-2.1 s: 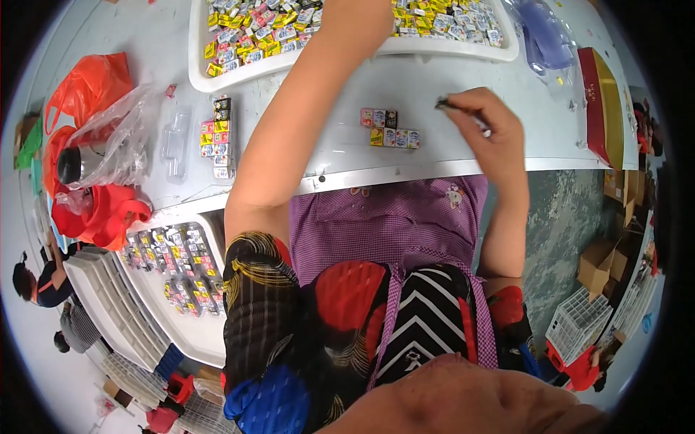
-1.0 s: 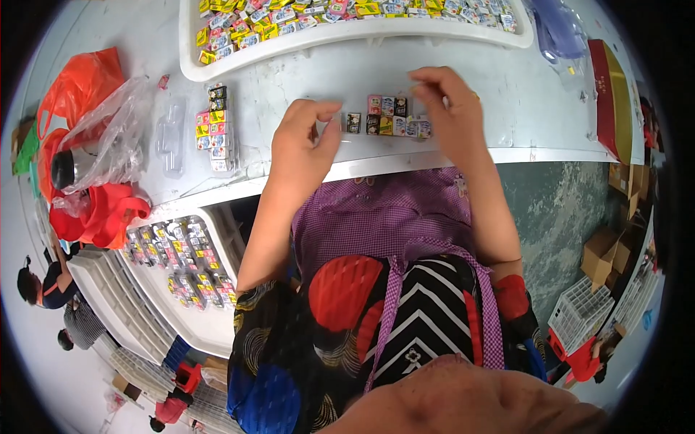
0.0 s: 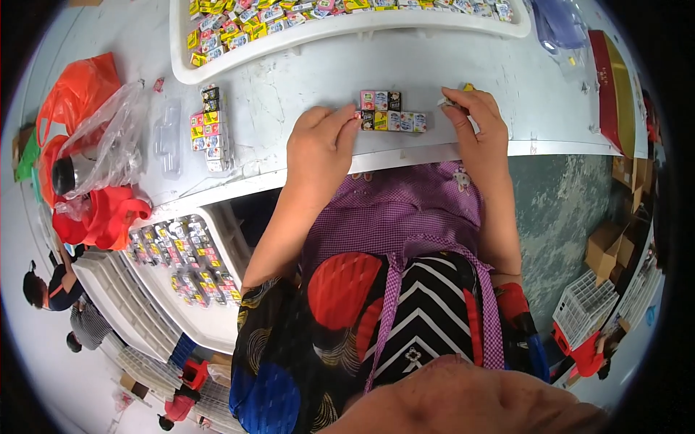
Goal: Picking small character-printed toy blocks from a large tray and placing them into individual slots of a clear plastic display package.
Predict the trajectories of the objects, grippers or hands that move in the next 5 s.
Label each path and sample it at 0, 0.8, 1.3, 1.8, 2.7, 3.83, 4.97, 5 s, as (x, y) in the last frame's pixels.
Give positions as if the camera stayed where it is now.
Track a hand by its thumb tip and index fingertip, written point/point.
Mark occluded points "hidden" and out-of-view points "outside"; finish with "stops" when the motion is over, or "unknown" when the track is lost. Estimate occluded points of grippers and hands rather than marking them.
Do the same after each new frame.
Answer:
left hand: (354, 123)/(352, 109) (352, 135)/(353, 113) (347, 147)/(349, 120) (345, 148)/(346, 122) (345, 129)/(351, 104) (353, 123)/(341, 118) (332, 103)/(331, 94) (332, 103)/(332, 95)
right hand: (448, 110)/(444, 91) (374, 169)/(369, 119) (366, 176)/(364, 114) (362, 173)/(355, 120) (365, 175)/(360, 119) (363, 175)/(359, 116) (383, 145)/(365, 109) (383, 145)/(364, 111)

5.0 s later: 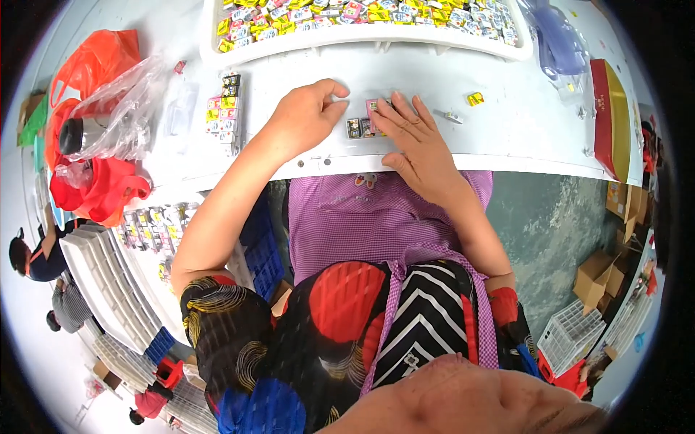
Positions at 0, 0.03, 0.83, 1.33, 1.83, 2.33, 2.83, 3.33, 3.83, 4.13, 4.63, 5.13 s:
clear package of toy blocks: (375, 119) (375, 119) (377, 118) (383, 120) (384, 120) (289, 117) (231, 109) (231, 110) (237, 106) (234, 117) (187, 192) (151, 280)
stack of filled clear packages: (225, 114) (225, 114) (225, 114) (225, 114) (225, 114) (225, 114) (225, 114) (227, 125) (237, 116) (235, 124) (192, 195) (158, 275)
black toy block: (354, 128) (354, 128) (355, 126) (362, 131) (351, 138) (273, 155) (236, 143) (235, 144) (248, 142) (246, 156) (207, 230) (167, 291)
left hand: (341, 108)/(341, 100) (342, 108)/(342, 100) (355, 152)/(363, 128) (362, 105)/(365, 91) (373, 97)/(362, 94) (259, 109)/(254, 112) (204, 117)/(201, 123) (219, 103)/(220, 106) (223, 103)/(218, 92) (220, 120)/(214, 99) (171, 205)/(195, 173) (145, 295)/(146, 280)
right hand: (386, 150)/(372, 115) (386, 150)/(371, 117) (389, 143)/(378, 127) (428, 127)/(412, 107) (423, 144)/(412, 111) (444, 141)/(439, 108) (319, 160)/(307, 116) (249, 155)/(248, 100) (257, 147)/(261, 94) (259, 160)/(258, 103) (258, 177)/(248, 106) (275, 132)/(262, 97)

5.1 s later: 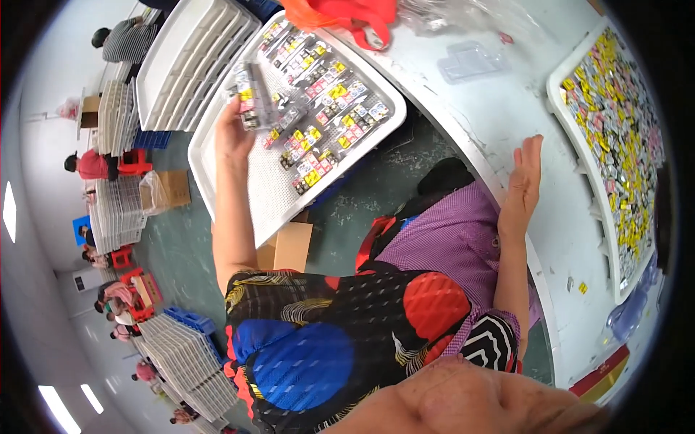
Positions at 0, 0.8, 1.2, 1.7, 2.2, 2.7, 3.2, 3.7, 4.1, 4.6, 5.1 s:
clear package of toy blocks: (250, 98) (249, 101) (254, 100) (269, 112) hidden hidden hidden hidden hidden hidden hidden
stack of filled clear packages: (266, 103) (252, 106) (258, 104) (271, 117) hidden hidden hidden hidden hidden hidden hidden
black toy block: (251, 122) (238, 115) (243, 114) hidden hidden hidden hidden hidden hidden hidden hidden
empty clear plastic package: (474, 62) (474, 62) (474, 62) (474, 62) (447, 60) (535, 223) (548, 224) (511, 126) (510, 117) stops
empty clear plastic package: hidden hidden hidden hidden hidden (542, 232) (555, 248) (574, 249) stops
left hand: (231, 101)/(245, 92) (242, 94)/(243, 88) (250, 94)/(252, 83) (298, 69)/(299, 54) (446, 47)/(446, 31) (517, 195)/(522, 184) (537, 210)/(532, 202) (493, 112)/(499, 81) (479, 86)/(481, 62) (514, 107)/(520, 90) (532, 142)/(540, 130)

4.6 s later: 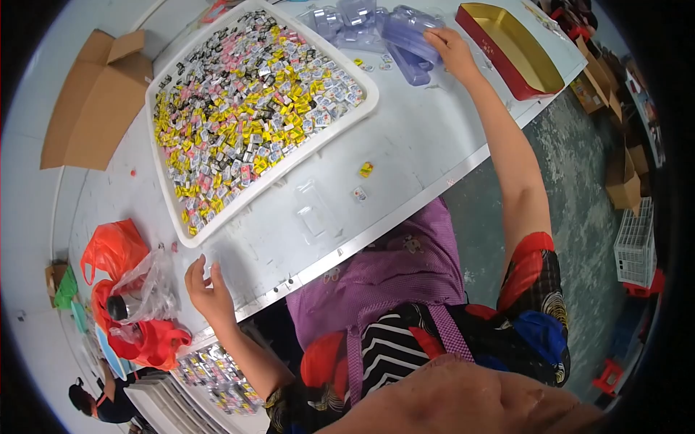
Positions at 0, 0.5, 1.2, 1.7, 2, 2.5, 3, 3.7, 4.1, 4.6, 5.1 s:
empty clear plastic package: (313, 212) (313, 212) (313, 212) (313, 212) (313, 212) (313, 212) (299, 206) (297, 232) stops
stack of bluish clear packages: (410, 37) (389, 36) stops
empty clear plastic package: hidden hidden (443, 57) (386, 145) (319, 218) (276, 250) (269, 251) (265, 239) (256, 249) stops
empty clear plastic package: hidden hidden (448, 60) (399, 117) (403, 153) (398, 140) (405, 140) (405, 140) (394, 140) (382, 141) (382, 150)
left hand: (212, 266)/(200, 257) (232, 255)/(224, 245) (242, 256)/(235, 245) (355, 224)/(332, 185) (313, 234)/(300, 214) (278, 283)/(284, 280) (258, 263)/(265, 253) (255, 266)/(268, 258) (240, 263)/(237, 251) (236, 284)/(232, 277) (229, 276)/(226, 278)
right hand: (422, 39)/(422, 33) (397, 41)/(403, 30) (454, 55)/(457, 48) (410, 145)/(401, 134) (412, 167)/(406, 153) (409, 150)/(407, 128) (328, 233)/(310, 217) (374, 183)/(356, 169) (376, 158)/(367, 145) (404, 162)/(401, 153) (406, 170)/(399, 161)

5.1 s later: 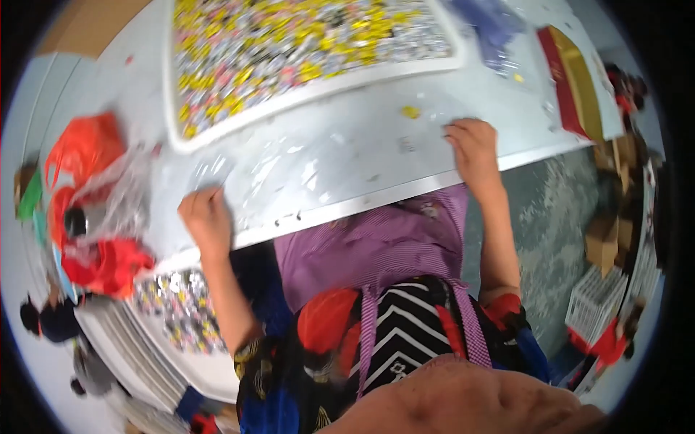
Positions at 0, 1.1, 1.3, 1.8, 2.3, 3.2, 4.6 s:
empty clear plastic package: (212, 176) (171, 183) (159, 183) (161, 193) stops
empty clear plastic package: (445, 111) (500, 113) (501, 117) (510, 103) stops
left hand: (217, 192)/(214, 193) (180, 194)/(177, 196) (164, 201)/(161, 202) (210, 180)/(205, 168) (235, 147)/(228, 130) (265, 71)/(255, 48) (255, 61)/(249, 47)
right hand: (453, 139)/(451, 128) (516, 99)/(516, 92) (512, 103)/(513, 96) (403, 68)/(394, 40) (326, 39)/(325, 13) outside outside

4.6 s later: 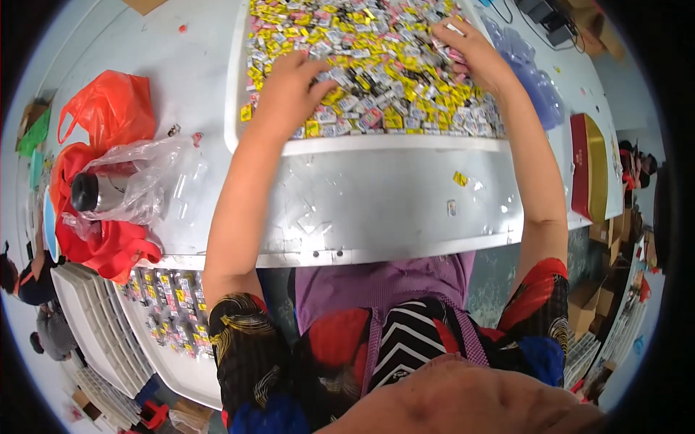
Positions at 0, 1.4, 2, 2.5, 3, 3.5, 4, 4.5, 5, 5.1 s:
pink toy block: hidden (457, 179) (420, 204) stops
white toy block: hidden (470, 170) (427, 186) (398, 196) (404, 204) stops
white toy block: hidden hidden hidden (438, 187) (432, 195) (414, 201) (374, 211) (383, 208) stops
white toy block: hidden hidden hidden hidden hidden hidden (446, 185) (432, 193) (372, 208) (367, 210)
pink toy block: hidden hidden hidden (441, 200) (437, 207) (437, 204) (437, 201) (439, 209) (419, 204) (429, 198)
left hand: (330, 84)/(327, 67) (373, 214)/(375, 202) (398, 190)/(404, 186) (380, 199)/(387, 176) (382, 198)/(384, 184) (399, 205)/(401, 192) (372, 209)/(371, 203) (381, 211)/(383, 200) (368, 213)/(370, 202) (363, 213)/(363, 204)
right hand: (437, 36)/(434, 35) (463, 163)/(455, 147) (414, 187)/(414, 178) (440, 175)/(428, 171) (436, 180)/(430, 183) (416, 193)/(421, 195) (442, 179)/(424, 169) (437, 185)/(425, 173) (420, 196)/(412, 179) (431, 192)/(426, 175)

